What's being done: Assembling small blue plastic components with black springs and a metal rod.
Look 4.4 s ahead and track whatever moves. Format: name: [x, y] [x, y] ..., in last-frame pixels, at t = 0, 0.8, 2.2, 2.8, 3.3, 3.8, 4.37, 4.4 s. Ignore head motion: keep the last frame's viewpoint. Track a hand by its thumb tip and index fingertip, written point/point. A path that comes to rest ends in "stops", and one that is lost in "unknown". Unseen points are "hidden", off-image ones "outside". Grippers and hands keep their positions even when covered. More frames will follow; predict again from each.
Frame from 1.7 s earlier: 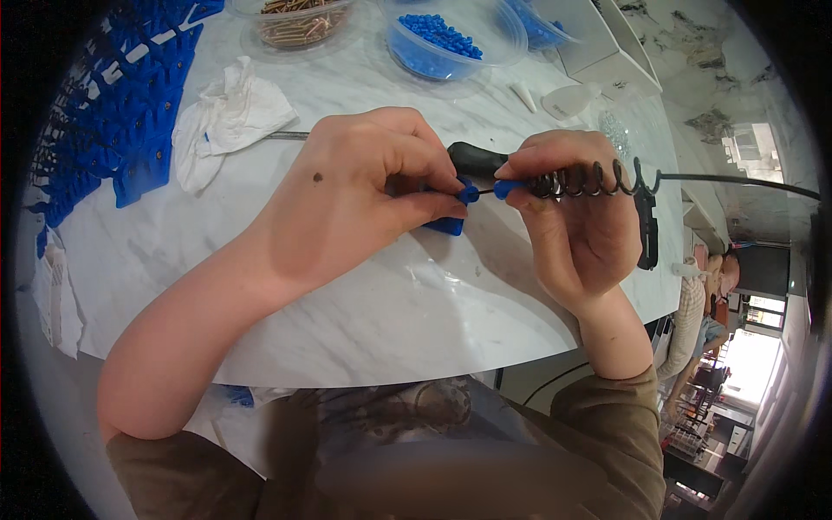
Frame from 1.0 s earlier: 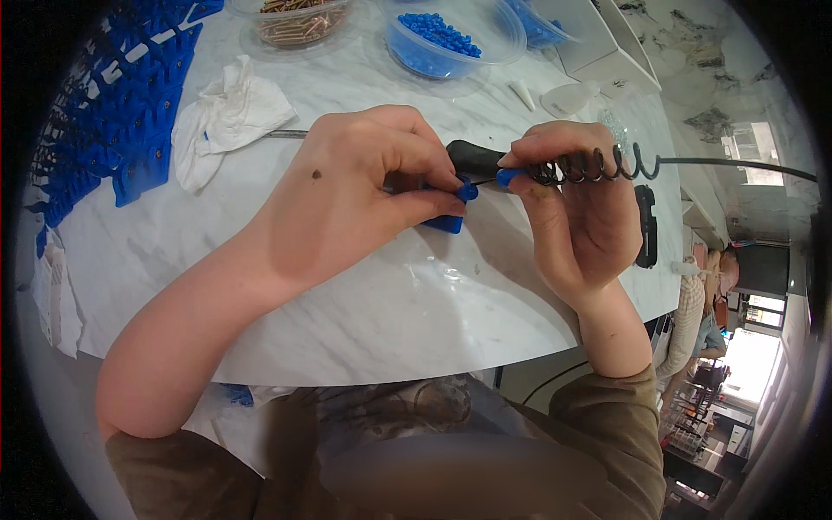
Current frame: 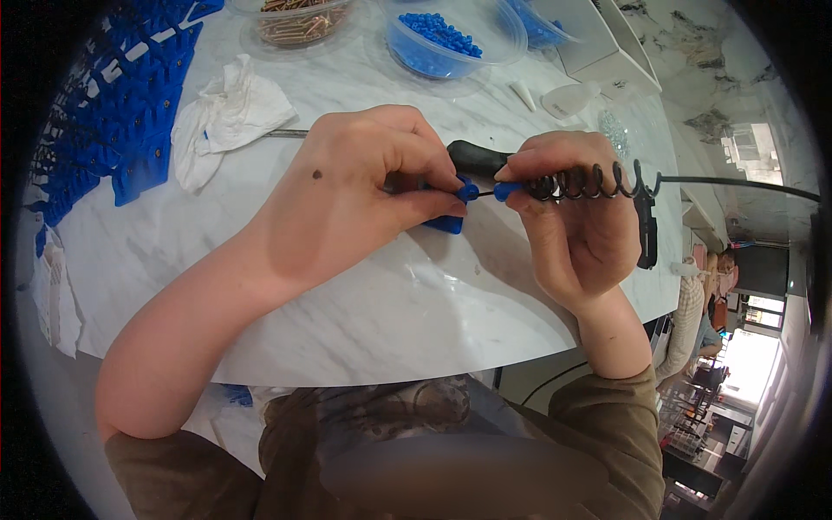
black spring rod with blue ends: [611, 181] [615, 183] [608, 162] [585, 152] [584, 148] [589, 154] [568, 160] [569, 158]
right hand: [515, 186]/[531, 158] [517, 186]/[535, 161] [523, 177]/[527, 146] [499, 178]/[507, 149] [500, 176]/[508, 149] [503, 178]/[505, 150] [498, 182]/[504, 154] [497, 183]/[503, 155]

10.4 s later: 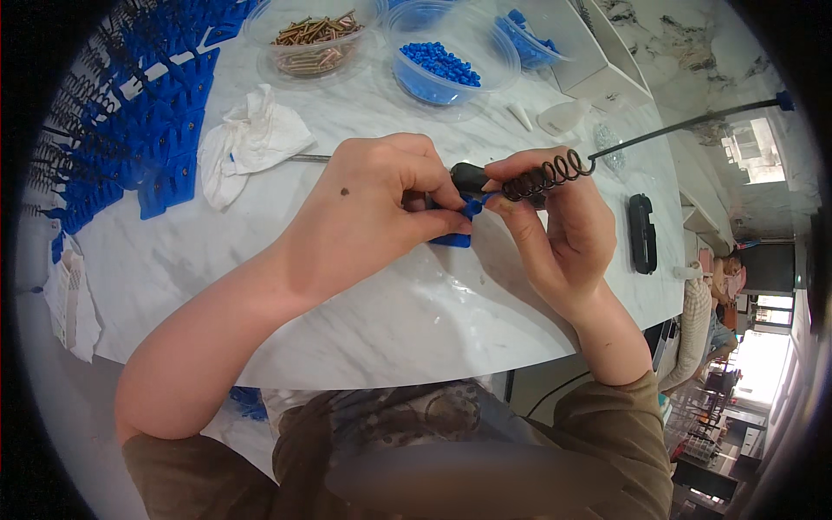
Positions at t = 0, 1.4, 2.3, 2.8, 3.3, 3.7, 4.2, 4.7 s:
right hand: [495, 198]/[497, 169] [500, 197]/[500, 165] [502, 198]/[500, 169] [502, 198]/[498, 167] [498, 198]/[496, 160] [500, 207]/[497, 161] [499, 212]/[488, 181] [493, 213]/[490, 187]

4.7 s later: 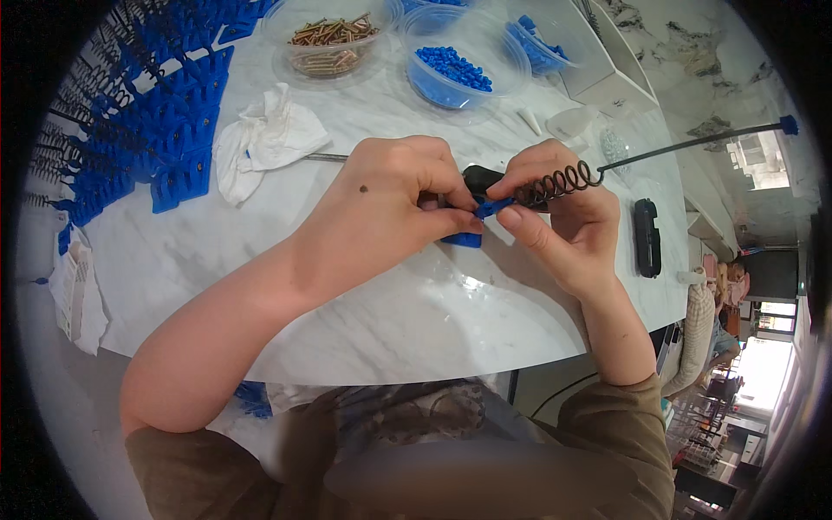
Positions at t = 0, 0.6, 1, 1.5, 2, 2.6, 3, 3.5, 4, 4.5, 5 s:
black spring rod with blue ends: [575, 178] [573, 173] [577, 177] [575, 175] [575, 174] [576, 176] [580, 174] [583, 175] [588, 172] [612, 154] [646, 167]
left hand: [463, 223]/[462, 211] [461, 224]/[459, 212] [460, 223]/[461, 212] [460, 223]/[458, 211] [459, 225]/[455, 211] [463, 223]/[459, 211] [464, 221]/[461, 209] [460, 222]/[461, 211] [461, 221]/[465, 204] [473, 220]/[472, 205] [473, 223]/[491, 202]
right hand: [502, 215]/[500, 189] [507, 208]/[499, 188] [508, 211]/[502, 192] [509, 210]/[500, 186] [508, 214]/[499, 190] [508, 210]/[500, 191] [510, 212]/[502, 194] [508, 209]/[502, 195] [508, 212]/[501, 194] [523, 203]/[521, 178] [545, 209]/[536, 181]

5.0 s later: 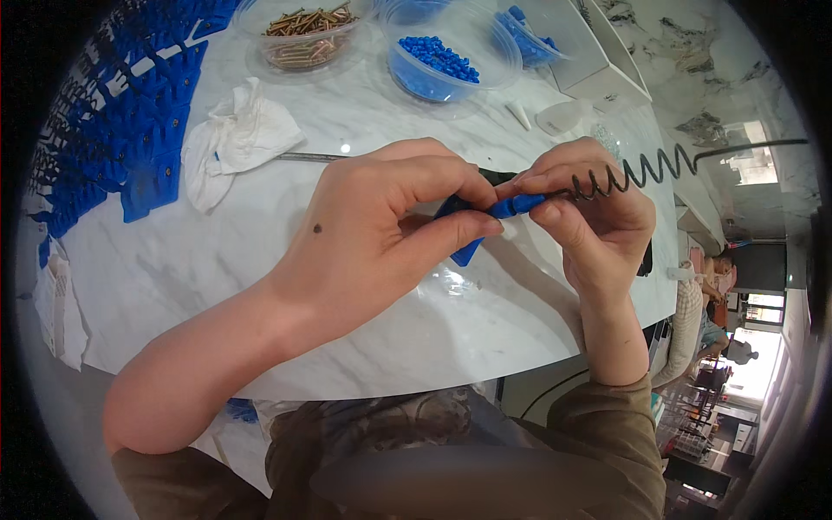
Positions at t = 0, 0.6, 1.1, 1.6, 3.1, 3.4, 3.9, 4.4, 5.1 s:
blue plastic base bracket: [465, 235] [465, 245] [462, 244] [462, 245] [455, 245] [451, 244] [443, 254] stops
black spring rod with blue ends: [650, 169] [645, 156] [645, 163] [644, 161] [616, 143] [607, 136] [570, 121] [560, 117] [584, 134]
left hand: [460, 226]/[479, 203] [465, 232]/[478, 212] [463, 233]/[476, 214] [461, 232]/[473, 215] [465, 228]/[475, 214] [459, 229]/[466, 217] [469, 229]/[464, 228] [461, 227]/[460, 221] [470, 224]/[468, 215]
right hand: [540, 212]/[529, 181] [531, 211]/[523, 185] [532, 214]/[522, 187] [529, 213]/[519, 188] [513, 211]/[510, 184] [505, 212]/[507, 184] [497, 210]/[496, 193] [493, 207]/[490, 191] [492, 214]/[490, 194]

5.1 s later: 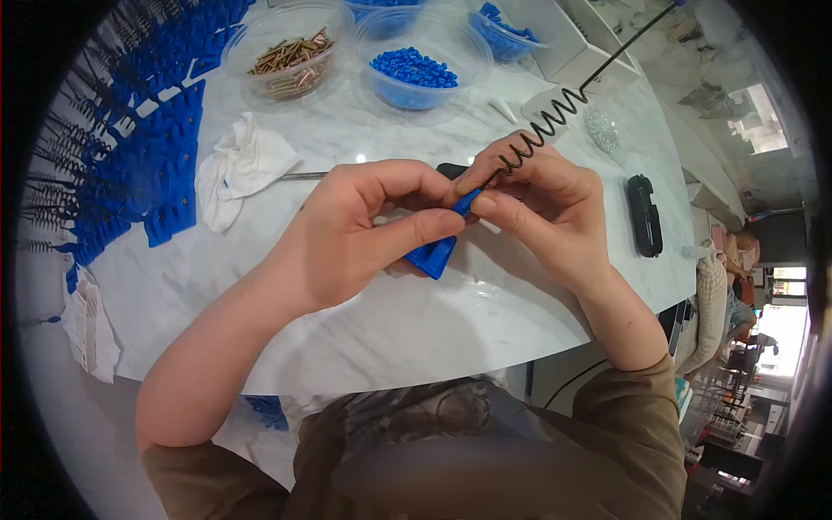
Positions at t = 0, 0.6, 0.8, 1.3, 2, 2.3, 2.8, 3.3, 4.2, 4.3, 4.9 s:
blue plastic base bracket: [434, 247] [431, 253] [431, 256] [433, 257] [433, 264] [430, 268] [433, 274] [419, 262] [394, 270] [396, 267] [399, 258]
black spring rod with blue ends: [555, 118] [561, 122] [561, 121] [559, 121] [556, 118] [549, 116] [540, 117] [527, 114] [502, 132] [503, 133] [509, 118]
left hand: [454, 221]/[455, 213] [451, 225]/[460, 213] [448, 240]/[460, 215] [451, 242]/[461, 216] [458, 247]/[466, 229] [453, 246]/[464, 232] [457, 246]/[470, 240] [450, 214]/[461, 231] [419, 230]/[432, 233] [416, 230]/[429, 232] [412, 225]/[423, 225]
right hand: [475, 209]/[473, 190] [476, 209]/[469, 189] [478, 210]/[468, 191] [481, 208]/[471, 191] [483, 213]/[471, 195] [480, 217]/[469, 198] [488, 219]/[475, 204] [475, 216]/[465, 200] [453, 238]/[441, 220] [453, 236]/[440, 220] [458, 209]/[443, 212]

